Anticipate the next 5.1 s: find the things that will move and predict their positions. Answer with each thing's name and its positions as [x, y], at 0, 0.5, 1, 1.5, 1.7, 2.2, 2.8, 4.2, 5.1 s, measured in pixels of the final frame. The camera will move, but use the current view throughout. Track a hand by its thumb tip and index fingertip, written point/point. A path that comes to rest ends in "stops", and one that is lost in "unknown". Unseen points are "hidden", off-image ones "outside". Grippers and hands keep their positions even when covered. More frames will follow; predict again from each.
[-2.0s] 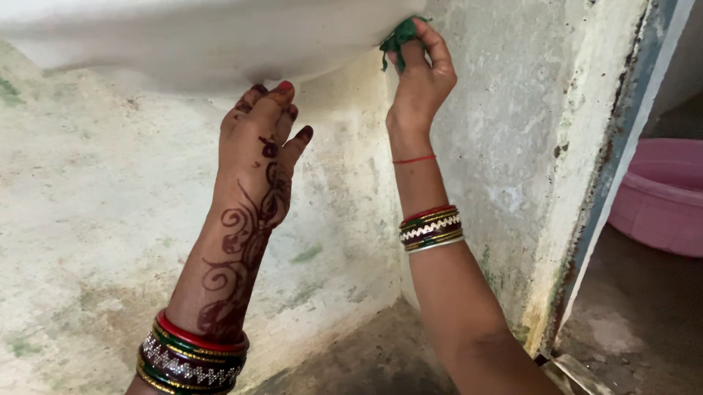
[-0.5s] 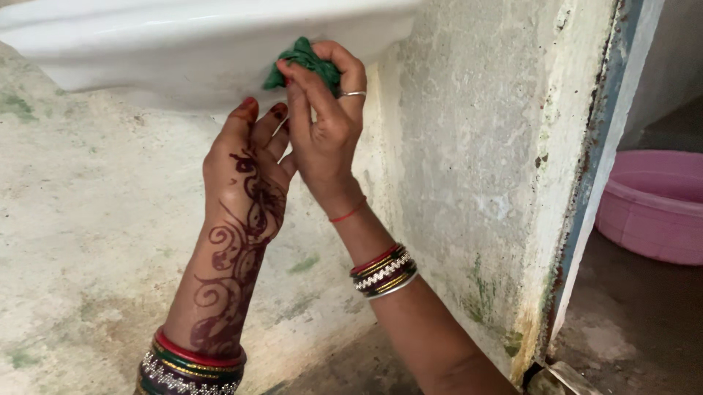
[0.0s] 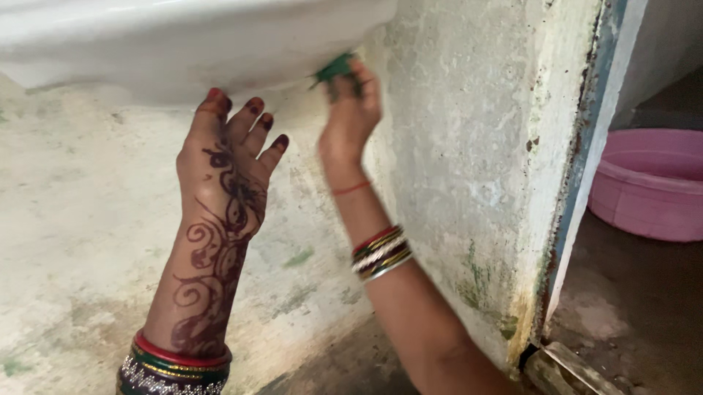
green scrub pad: [335, 69] [352, 68] [319, 86] [281, 104] [252, 121] [287, 111] [343, 84] [372, 65] [377, 50]
left hand: [210, 99]/[231, 96] [213, 105]/[227, 101] [258, 121]/[220, 103] [247, 122]/[243, 103] [228, 125]/[242, 122] [276, 130]/[245, 107] [318, 130]/[287, 97] [303, 108]/[300, 109] [332, 161]/[330, 125]
right hand: [341, 76]/[351, 62] [359, 64]/[362, 55] [324, 81]/[321, 69] [283, 112]/[279, 106] [251, 141]/[242, 129] [288, 112]/[281, 105] [346, 85]/[350, 73] [381, 65]/[385, 53] [381, 52]/[394, 41]

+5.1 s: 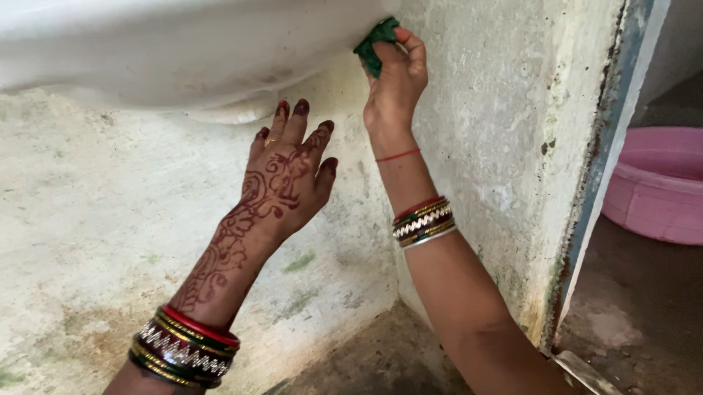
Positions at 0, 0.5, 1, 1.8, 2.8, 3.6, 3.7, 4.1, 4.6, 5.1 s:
green scrub pad: [377, 43] [376, 52] [351, 64] [336, 55] [380, 35] [291, 60] [229, 83] [320, 51] [249, 79] [106, 102]
left hand: [329, 163]/[327, 124] [310, 171]/[306, 134] [289, 177]/[284, 141] [289, 173]/[283, 129] [291, 177]/[285, 137] [258, 188]/[249, 149] [251, 191]/[240, 149] [241, 200]/[231, 162] [236, 211]/[226, 173] [228, 216]/[218, 186]
right hand: [381, 44]/[395, 33] [374, 51]/[386, 42] [343, 68]/[355, 59] [332, 57]/[341, 43] [381, 32]/[396, 8] [288, 76]/[292, 46] [240, 99]/[234, 74] [317, 61]/[318, 28] [258, 90]/[223, 69] [121, 134]/[99, 121]

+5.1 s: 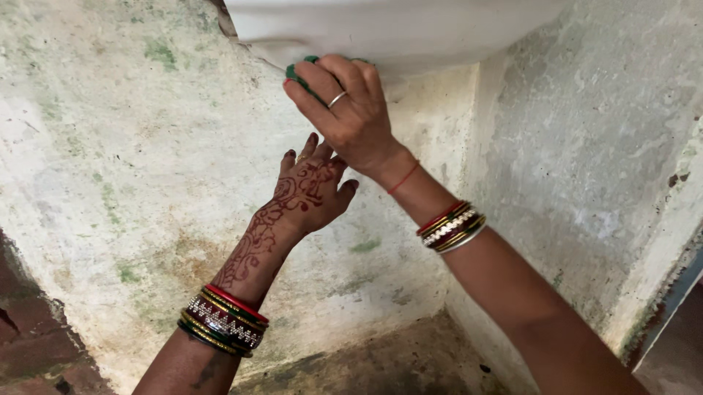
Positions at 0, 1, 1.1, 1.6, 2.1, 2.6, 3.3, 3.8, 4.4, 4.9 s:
green scrub pad: [304, 72] [423, 69] [391, 73] [463, 74] [485, 72] [372, 82] [437, 90] [438, 89] [472, 73] [491, 62]
left hand: [353, 186]/[346, 159] [359, 190]/[351, 158] [364, 185]/[357, 148] [362, 183]/[357, 138] [361, 188]/[355, 147] [359, 187]/[350, 148] [375, 192]/[368, 150] [403, 171]/[402, 121] [409, 159]/[397, 106] [409, 151]/[393, 96]
right hand: [304, 100]/[296, 86] [396, 73]/[390, 70] [373, 82]/[363, 76] [459, 80]/[467, 57] [481, 80]/[490, 55] [374, 93]/[362, 77] [440, 92]/[455, 77] [439, 94]/[455, 74] [471, 89]/[484, 64] [495, 69]/[507, 53]

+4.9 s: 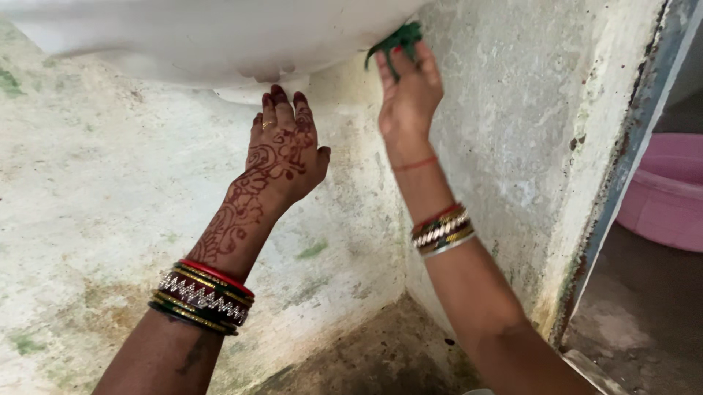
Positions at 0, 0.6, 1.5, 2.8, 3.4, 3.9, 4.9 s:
green scrub pad: [395, 43] [404, 38] [391, 43] [339, 233] [343, 308] [356, 367] [360, 361]
teal plastic mug: hidden hidden hidden outside outside outside [350, 375]
left hand: [325, 150]/[296, 93] [324, 148]/[302, 93] [319, 149]/[299, 93] [322, 251]/[314, 219] [335, 316]/[343, 301] [356, 379]/[359, 375] [337, 360]/[341, 357]
right hand: [400, 50]/[410, 32] [415, 45]/[425, 26] [394, 52]/[405, 27] [341, 235]/[335, 222] [344, 309]/[336, 301] [361, 366]/[361, 359] [366, 363]/[362, 354]

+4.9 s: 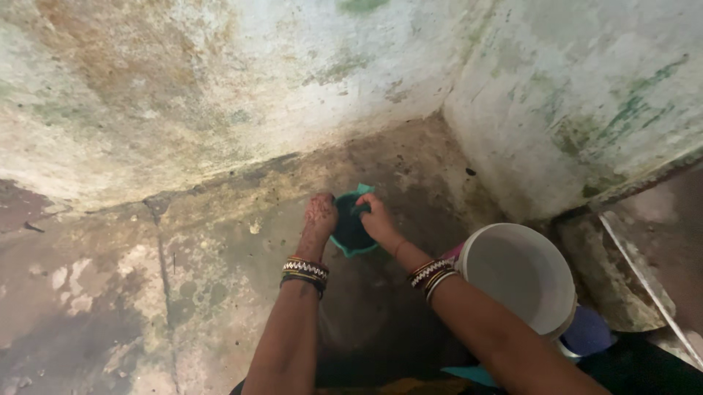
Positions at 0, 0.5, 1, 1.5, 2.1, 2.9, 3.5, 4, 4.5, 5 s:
green scrub pad: [357, 210] hidden hidden hidden hidden hidden hidden [342, 167] [340, 173] [338, 179]
teal plastic mug: [354, 223] [355, 219] [353, 219] [353, 214] [351, 197] [345, 181] [350, 159] [344, 167] stops
left hand: [329, 203]/[333, 200] [355, 203]/[352, 206] [349, 197]/[345, 203] [349, 192]/[342, 199] [348, 172]/[343, 181] [345, 185]/[347, 175] [349, 167]/[344, 160] [333, 154]/[342, 156] [340, 159]/[345, 162] [328, 160]/[342, 164]
right hand: [364, 213]/[361, 203] [342, 224]/[339, 216] [341, 231]/[342, 226] [338, 220]/[340, 216] [334, 205]/[339, 201] [336, 196]/[339, 184] [334, 192]/[332, 187] [352, 165]/[346, 161] [330, 195]/[328, 187] [341, 175]/[334, 171]

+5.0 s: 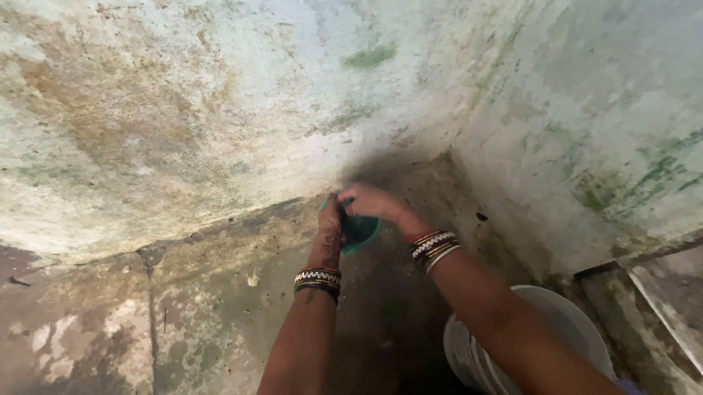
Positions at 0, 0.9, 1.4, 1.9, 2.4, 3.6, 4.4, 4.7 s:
green scrub pad: [344, 212] [349, 207] [347, 205] [342, 201] [342, 200] [353, 197] [355, 202] [354, 202]
left hand: [334, 191]/[348, 194] [315, 174]/[341, 192] [313, 176]/[336, 196] [315, 187]/[342, 191] [322, 181]/[348, 180] [343, 182]/[356, 194] [338, 177]/[358, 186] [352, 197]/[352, 184]
right hand: [348, 210]/[340, 205] [348, 196]/[345, 199] [343, 199]/[339, 195] [342, 191]/[340, 190] [335, 184]/[342, 192] [353, 174]/[343, 176] [353, 187]/[348, 188] [360, 187]/[359, 188]

